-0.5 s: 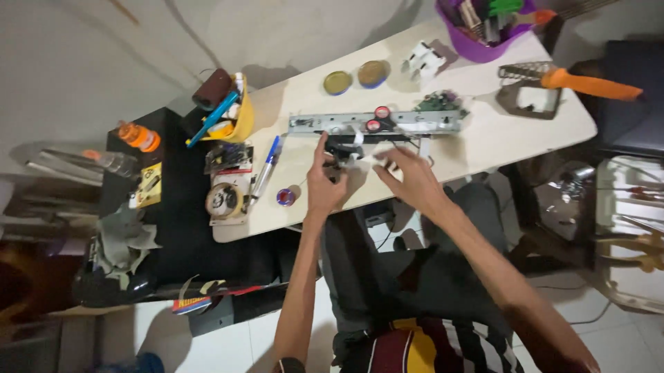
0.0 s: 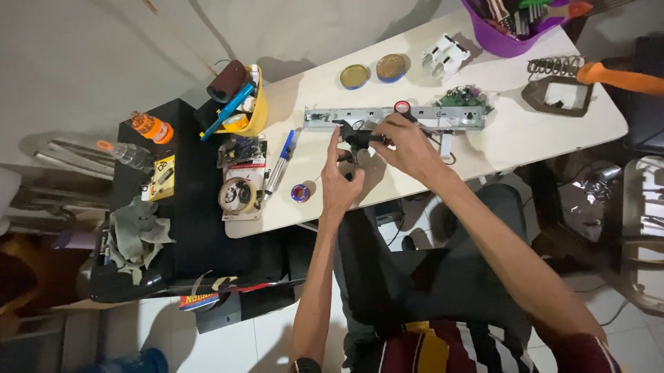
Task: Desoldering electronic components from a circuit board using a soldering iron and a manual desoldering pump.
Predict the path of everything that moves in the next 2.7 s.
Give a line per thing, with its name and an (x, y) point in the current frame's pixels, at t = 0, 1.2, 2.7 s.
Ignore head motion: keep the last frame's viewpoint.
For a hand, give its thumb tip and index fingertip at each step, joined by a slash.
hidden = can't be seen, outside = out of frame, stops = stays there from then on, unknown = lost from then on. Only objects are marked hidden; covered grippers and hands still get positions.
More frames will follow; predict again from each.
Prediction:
left hand: (356, 171)/(335, 128) (355, 160)/(352, 145) (358, 160)/(335, 130)
right hand: (376, 144)/(374, 134) (383, 130)/(378, 119) (387, 130)/(383, 113)

